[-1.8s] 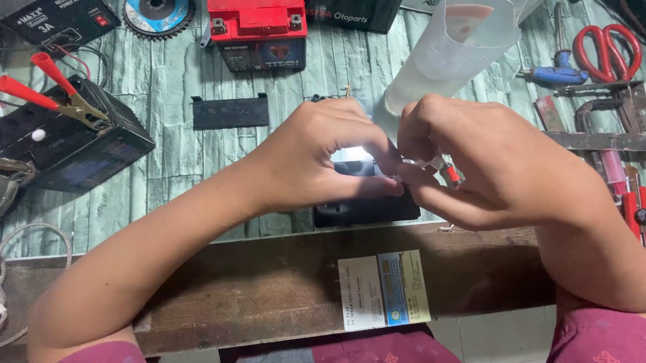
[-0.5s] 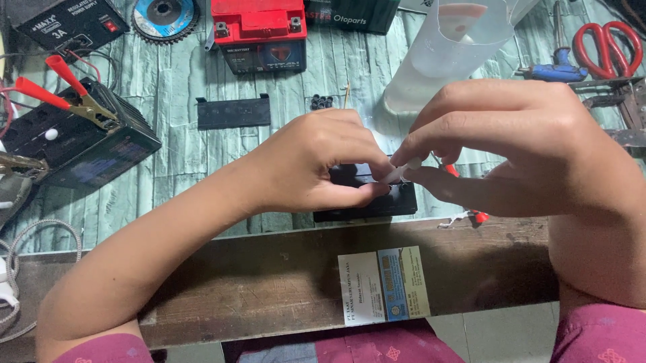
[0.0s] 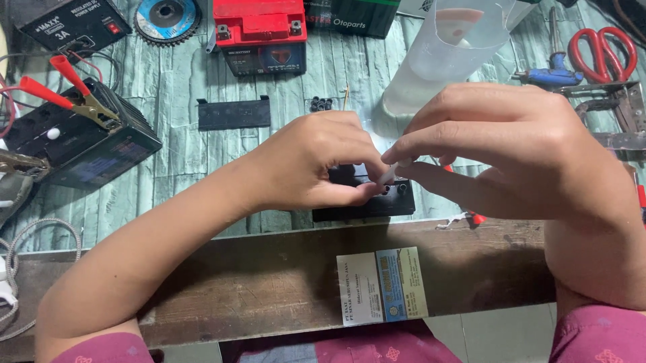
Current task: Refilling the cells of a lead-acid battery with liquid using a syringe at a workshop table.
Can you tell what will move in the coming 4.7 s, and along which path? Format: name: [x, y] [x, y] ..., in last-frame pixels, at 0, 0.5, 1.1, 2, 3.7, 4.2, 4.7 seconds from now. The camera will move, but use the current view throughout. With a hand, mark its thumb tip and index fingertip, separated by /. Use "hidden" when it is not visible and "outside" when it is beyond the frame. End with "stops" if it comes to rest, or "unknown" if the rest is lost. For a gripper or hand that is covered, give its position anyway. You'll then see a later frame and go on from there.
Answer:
thin plastic syringe: [390, 173] [389, 169] [399, 164] [421, 162] hidden hidden outside
left hand: [381, 191]/[381, 189] [381, 186]/[379, 186] [384, 186]/[381, 184] [387, 193]/[380, 186] [429, 329]/[419, 325] [411, 338]/[396, 312] [412, 335]/[394, 309]
right hand: [397, 165]/[397, 154] [398, 153]/[404, 146] [424, 116]/[412, 124] [446, 190]/[415, 128] unknown

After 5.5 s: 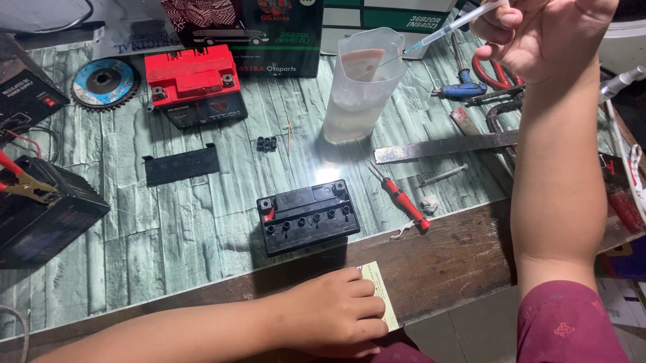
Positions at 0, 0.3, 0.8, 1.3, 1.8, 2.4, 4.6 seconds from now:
thin plastic syringe: [454, 26] [456, 26] [442, 39] [433, 51] [433, 61] [429, 73] [431, 165]
small black battery with open cells: [308, 218] [308, 218] [308, 218] [308, 218] [308, 218] [323, 230] [293, 224]
left hand: [387, 347]/[367, 328] [387, 348]/[367, 328] [387, 348]/[367, 328] [386, 314]/[373, 320] [236, 159]/[352, 223] [312, 208]/[352, 250] [385, 194]/[371, 163]
right hand: outside/[521, 1] outside/[524, 2] [513, 14]/[473, 22] [465, 64]/[453, 54] [453, 69]/[435, 65] [450, 82]/[429, 77] [470, 132]/[449, 144]

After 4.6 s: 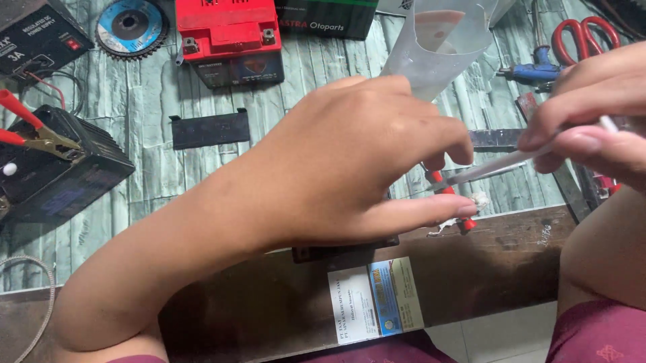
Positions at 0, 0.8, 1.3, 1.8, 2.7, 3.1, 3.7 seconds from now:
thin plastic syringe: [500, 163] [440, 175] [422, 194] [418, 194] [423, 184] [432, 181] [440, 181]
left hand: [471, 209]/[452, 164] [414, 191]/[417, 192] [399, 204]/[405, 197] [396, 206]/[394, 205] [396, 204]/[391, 200] [398, 210]/[393, 202] [395, 209]/[390, 202]
right hand: [564, 130]/[526, 140] [455, 163]/[440, 164] [439, 199]/[434, 184] [435, 197]/[429, 183] [447, 171]/[453, 143] [463, 160]/[506, 139] [502, 118]/[536, 115]

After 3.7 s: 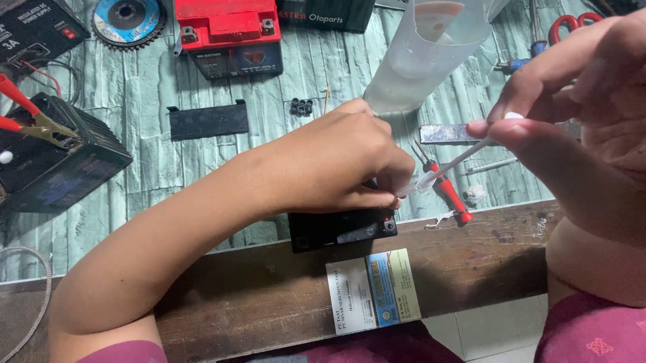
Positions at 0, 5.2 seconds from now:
left hand: [391, 203]/[386, 196] [466, 193]/[465, 190]

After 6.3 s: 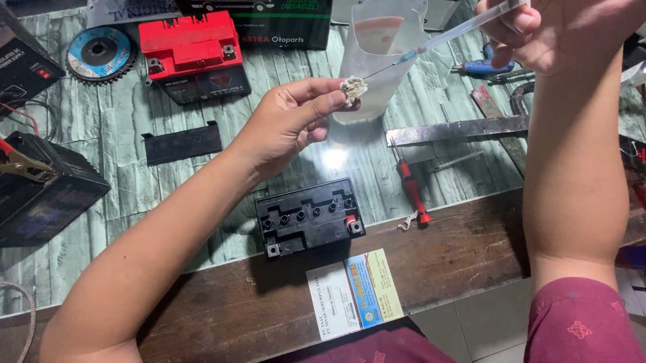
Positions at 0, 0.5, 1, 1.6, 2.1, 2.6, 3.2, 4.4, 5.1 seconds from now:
thin plastic syringe: [459, 31] [454, 42] [450, 45] [453, 48] [453, 53] [457, 55] [456, 58] [562, 26] [500, 47]
small black battery with open cells: [309, 217] [309, 217] [309, 217] [309, 217] [309, 217] [309, 217] [309, 217] [309, 217] [323, 215]
crumpled white tissue wad: [353, 90] [355, 93] [356, 96] [357, 99] [359, 102] [358, 103] [359, 105] [476, 195] [464, 218]
left hand: [340, 100]/[349, 87] [342, 104]/[352, 91] [343, 106]/[354, 93] [343, 108]/[352, 95] [342, 110]/[351, 98] [343, 111]/[352, 100] [344, 114]/[351, 103] [484, 211]/[478, 184] [370, 276]/[369, 192]
right hand: outside outside/[507, 8] outside/[504, 1] outside/[502, 24] outside/[501, 22] [577, 1]/[502, 27] [543, 13]/[500, 30] [586, 78]/[576, 43] [544, 41]/[543, 30]

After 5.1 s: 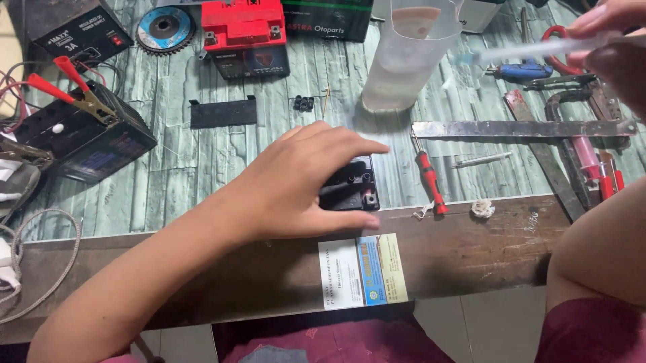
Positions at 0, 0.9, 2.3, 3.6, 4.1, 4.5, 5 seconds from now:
thin plastic syringe: [535, 48] [410, 138] [393, 128] [380, 152] [386, 149] stops
left hand: [377, 227]/[385, 154] [320, 227]/[308, 161] [321, 228]/[309, 161] [336, 187]/[338, 150] [384, 165]/[383, 152] [381, 167]/[377, 158] [381, 170]/[377, 159]
right hand: [581, 44]/[581, 32] [434, 128]/[461, 79] [405, 106]/[426, 88] [384, 141]/[390, 132] [388, 141]/[394, 142] [388, 139]/[404, 129] [391, 124]/[388, 92]

